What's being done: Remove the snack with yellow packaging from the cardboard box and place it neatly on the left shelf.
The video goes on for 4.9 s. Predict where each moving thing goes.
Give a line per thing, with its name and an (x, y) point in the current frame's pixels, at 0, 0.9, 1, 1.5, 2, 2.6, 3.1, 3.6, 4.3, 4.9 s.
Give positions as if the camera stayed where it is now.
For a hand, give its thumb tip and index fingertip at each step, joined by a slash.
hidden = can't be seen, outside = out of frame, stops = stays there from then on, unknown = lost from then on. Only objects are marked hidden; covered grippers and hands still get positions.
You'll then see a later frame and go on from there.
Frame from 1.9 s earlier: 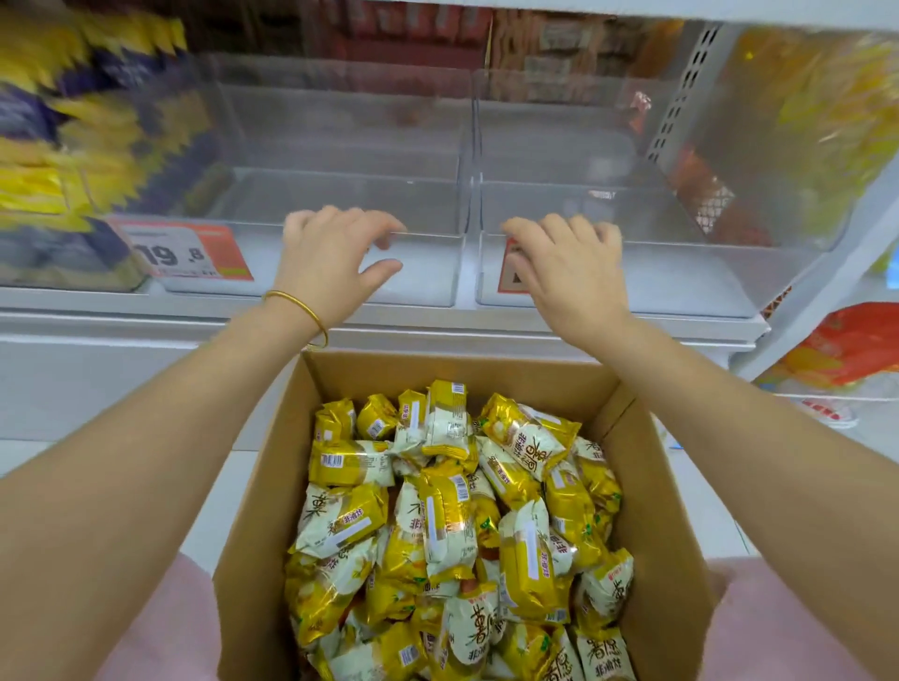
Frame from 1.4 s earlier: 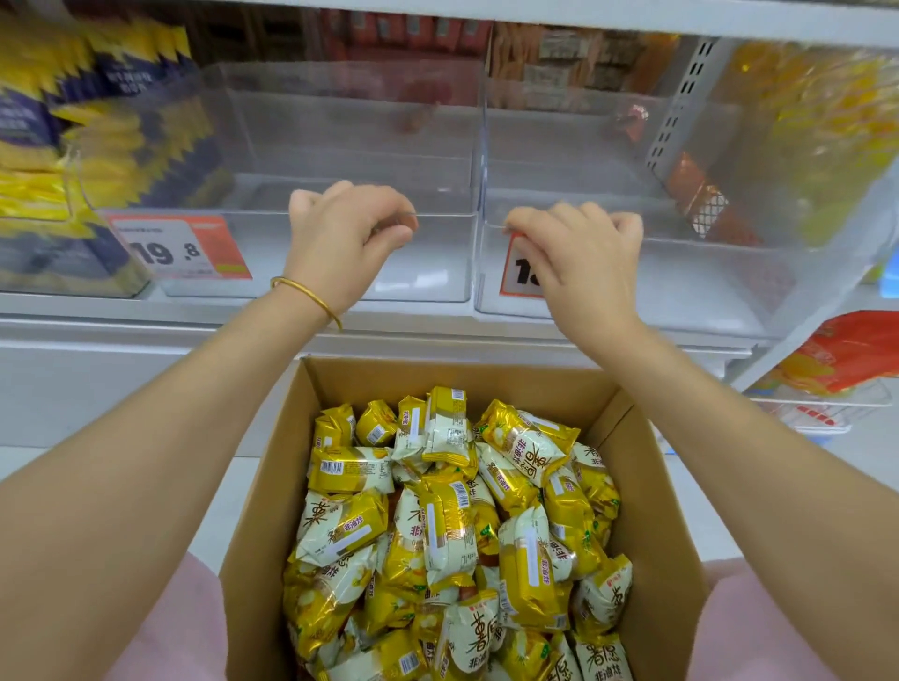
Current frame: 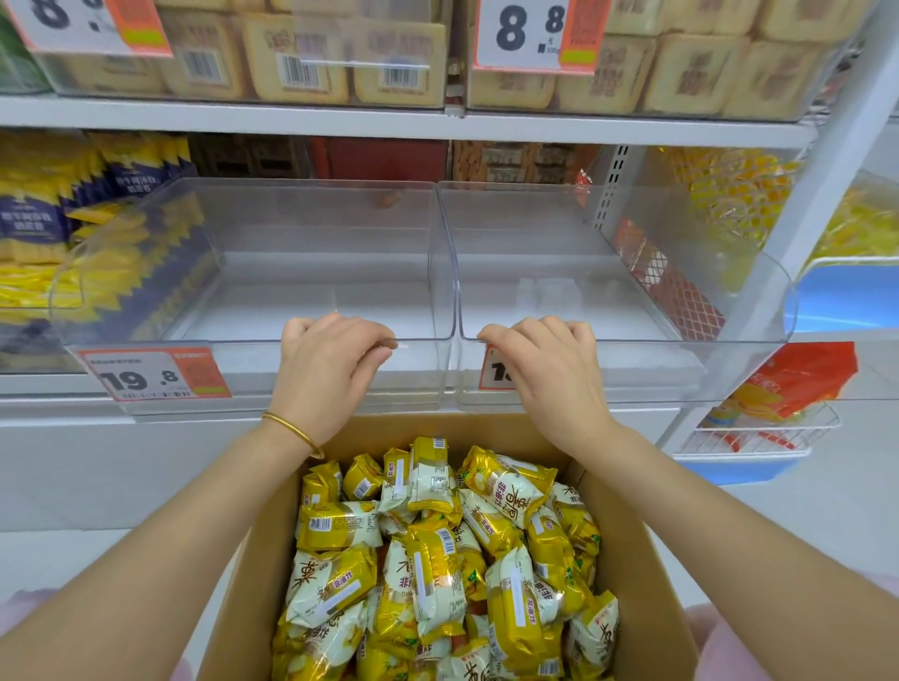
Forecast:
yellow and white snack pack 1: (430, 475) (430, 475) (430, 475) (433, 466) (399, 453) (369, 434) (239, 255) (238, 244) (237, 233) (240, 246)
yellow and white snack pack 2: (501, 486) (501, 486) (501, 486) (490, 475) (486, 478) (396, 498) (238, 247) (223, 266) (216, 264) (209, 264)
left hand: (384, 342)/(389, 346) (380, 370)/(395, 343) (402, 424)/(419, 405) (404, 503)/(464, 475) (404, 476)/(390, 412) (367, 452)/(358, 413) (168, 317)/(183, 319) (179, 322)/(218, 321) (183, 325)/(216, 330) (319, 469)/(332, 468)
right hand: (517, 351)/(490, 332) (517, 391)/(487, 367) (505, 439)/(479, 417) (493, 491)/(509, 462) (477, 493)/(490, 425) (398, 531)/(370, 431) (225, 258)/(249, 232) (201, 266)/(212, 226) (186, 274)/(228, 261) (418, 520)/(415, 493)

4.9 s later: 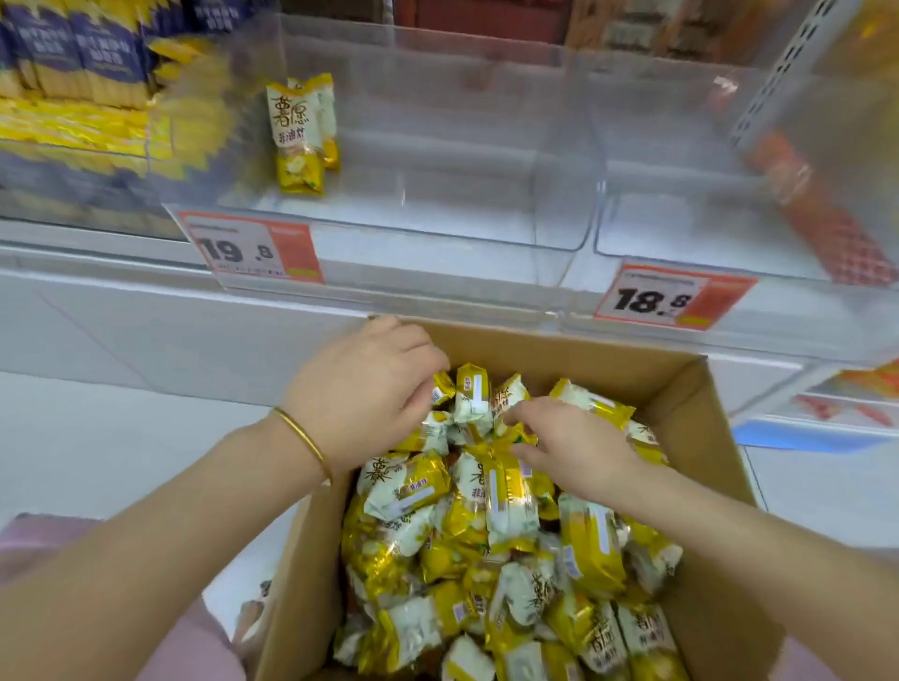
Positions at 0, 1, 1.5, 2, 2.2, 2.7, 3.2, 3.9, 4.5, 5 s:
yellow and white snack pack 3: (407, 486) (445, 420) (457, 418) (432, 415) (426, 418) (479, 391) (372, 70) (300, 109) (273, 124) (286, 141)
yellow and white snack pack 4: (508, 494) (538, 457) (511, 459) (517, 413) (502, 426) (504, 465) (424, 150) (262, 154) (261, 165) (259, 164)
left hand: (433, 375)/(436, 376) (463, 409)/(441, 400) (480, 388)/(489, 412) (460, 378)/(466, 402) (485, 365)/(476, 401) (497, 470)/(496, 360) (329, 48)/(368, 106) (268, 204)/(257, 177) (275, 209)/(256, 173) (269, 225)/(283, 223)
right hand: (508, 441)/(502, 413) (537, 423)/(545, 409) (539, 457)/(511, 398) (554, 443)/(537, 394) (528, 459)/(513, 392) (500, 526)/(481, 351) (416, 233)/(413, 71) (243, 186)/(276, 104) (246, 196)/(291, 80) (366, 192)/(337, 123)

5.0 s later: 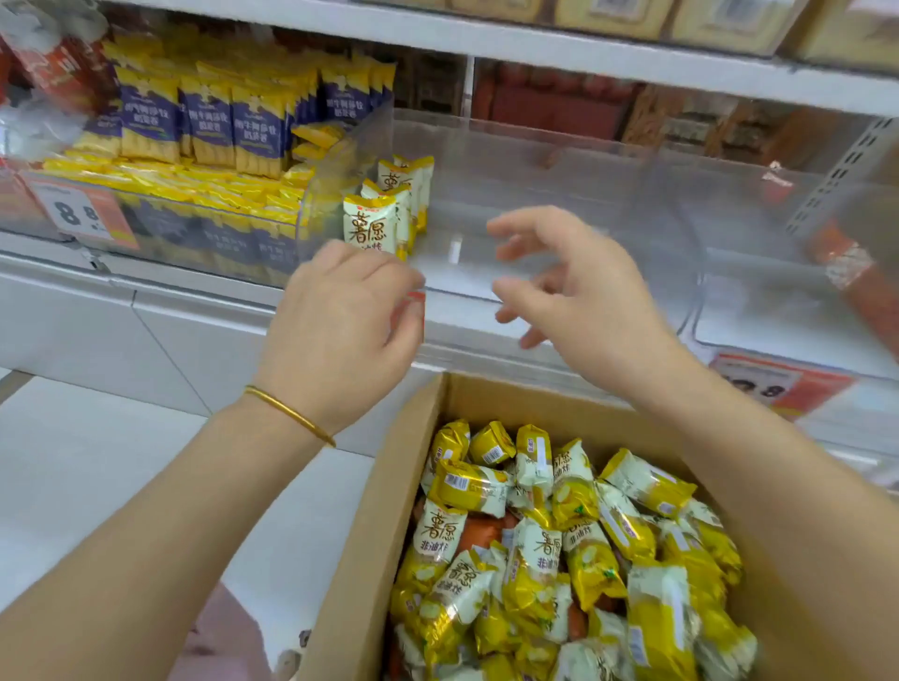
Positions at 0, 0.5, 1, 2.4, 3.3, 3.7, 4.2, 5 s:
yellow and white snack pack 5: (534, 463) (534, 463) (510, 500) (503, 443) (475, 230) (436, 217) (454, 188) (454, 188)
yellow and white snack pack 6: (573, 482) (553, 485) (535, 488) (622, 502) (507, 189) (449, 208) (446, 223) (439, 211)
left hand: (414, 299)/(412, 294) (491, 503)/(478, 486) (533, 477)/(522, 458) (516, 486)/(498, 454) (437, 254)/(423, 268) (426, 275)/(418, 302) (422, 270)/(427, 285) (487, 343)/(483, 326)
right hand: (501, 278)/(486, 220) (552, 492)/(554, 449) (524, 501)/(558, 475) (613, 517)/(600, 463) (484, 188)/(491, 174) (429, 216)/(445, 185) (432, 228)/(451, 207) (550, 418)/(540, 390)

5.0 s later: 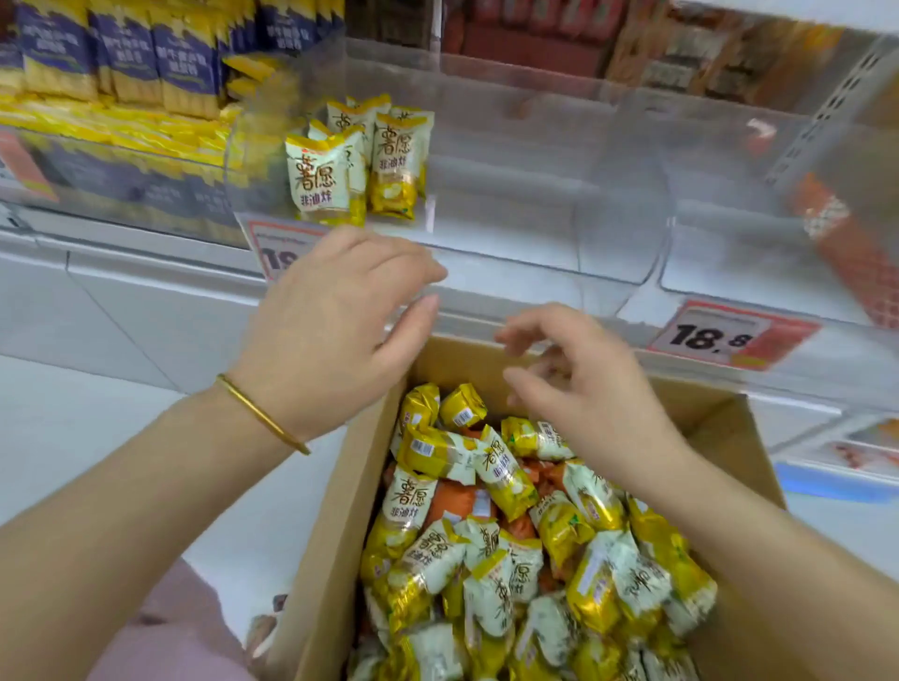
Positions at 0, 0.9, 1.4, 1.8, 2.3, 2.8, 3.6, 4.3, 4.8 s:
yellow and white snack pack 7: (440, 455) (454, 470) (477, 432) (484, 413) (434, 169) (397, 154) (390, 164) stops
yellow and white snack pack 8: (503, 473) (502, 486) (545, 468) (558, 450) (478, 124) (389, 191) (377, 196) stops
left hand: (433, 290)/(434, 274) (450, 482)/(461, 433) (487, 404)/(506, 426) (489, 396)/(511, 410) (355, 202)/(357, 196) (355, 223)/(348, 232) (356, 223)/(347, 228) (360, 211)/(355, 212) (525, 485)/(502, 486)
right hand: (506, 373)/(494, 341) (495, 494)/(521, 471) (548, 484)/(539, 428) (602, 484)/(530, 387) (450, 120)/(478, 76) (357, 210)/(404, 143) (346, 216)/(409, 160) (399, 174)/(427, 90) (627, 473)/(611, 462)

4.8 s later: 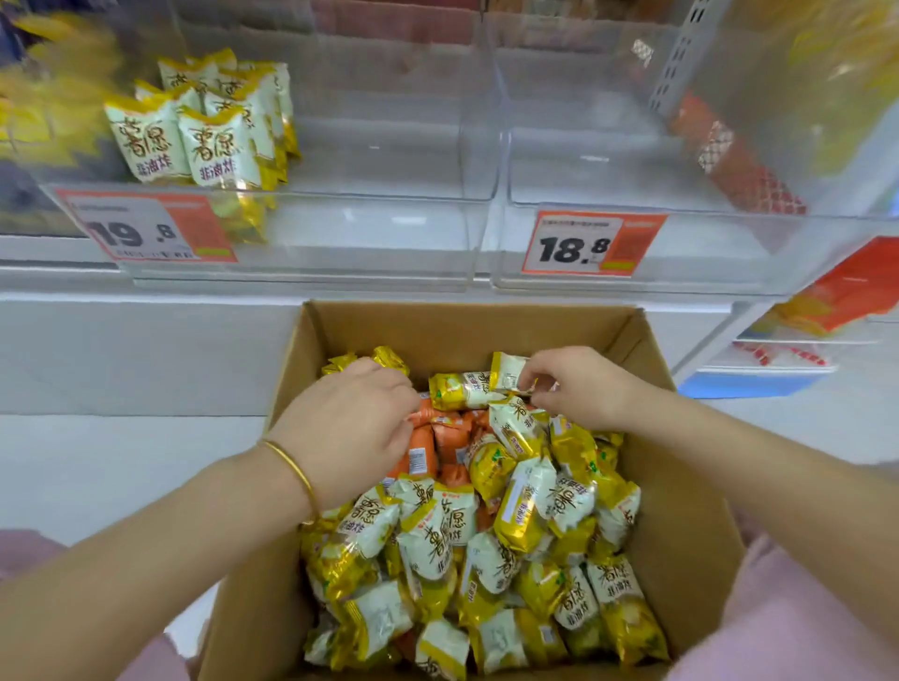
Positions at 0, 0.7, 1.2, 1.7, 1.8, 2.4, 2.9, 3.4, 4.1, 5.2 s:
yellow and white snack pack 9: (492, 466) (489, 481) (487, 471) (479, 452) (473, 438) (416, 367) (183, 26) (64, 121) (121, 158) (121, 158)
yellow and white snack pack 10: (518, 428) (511, 432) (523, 434) (536, 435) (541, 432) (486, 363) outside (110, 108) (240, 145) (200, 179)
left hand: (412, 418)/(403, 428) (494, 445)/(463, 448) (491, 476)/(467, 466) (486, 467)/(460, 426) (476, 461)/(465, 421) (417, 423)/(413, 342) (189, 244)/(122, 127) (188, 241)/(128, 146) (187, 240)/(122, 138) (306, 319)/(301, 265)
right hand: (532, 395)/(519, 389) (515, 449)/(526, 415) (514, 455)/(520, 399) (522, 436)/(531, 386) (529, 427)/(538, 386) (496, 360)/(440, 309) outside outside/(68, 58) (202, 125)/(227, 103) (323, 208)/(299, 192)

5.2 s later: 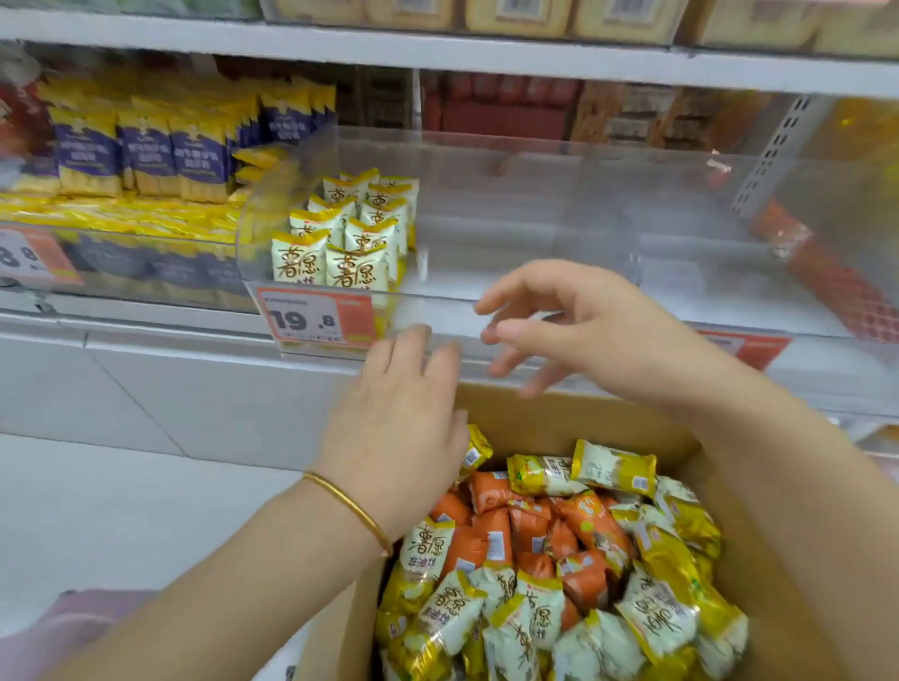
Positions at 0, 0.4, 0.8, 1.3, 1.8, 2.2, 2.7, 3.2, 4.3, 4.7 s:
yellow and white snack pack 11: (614, 468) (602, 467) (602, 486) (570, 509) (528, 519) (500, 507) (521, 505) (511, 343) (470, 248) (427, 181)
yellow and white snack pack 12: hidden hidden hidden (646, 562) (605, 538) (602, 523) (615, 532) (613, 331) (496, 223) (440, 220)
left hand: (455, 416)/(448, 365) (543, 536)/(536, 501) (571, 500)/(551, 482) (601, 515)/(581, 504) (579, 536)/(525, 492) (518, 525)/(507, 468) (555, 514)/(547, 410) (557, 344)/(488, 210) (399, 259)/(388, 234) (389, 279)/(390, 255)
right hand: (497, 330)/(479, 315) (603, 499)/(599, 450) (609, 500)/(612, 466) (674, 529)/(637, 468) (611, 567)/(603, 505) (615, 551)/(613, 496) (602, 511)/(580, 454) (592, 282)/(521, 285) (472, 190)/(478, 192) (409, 190)/(416, 183)

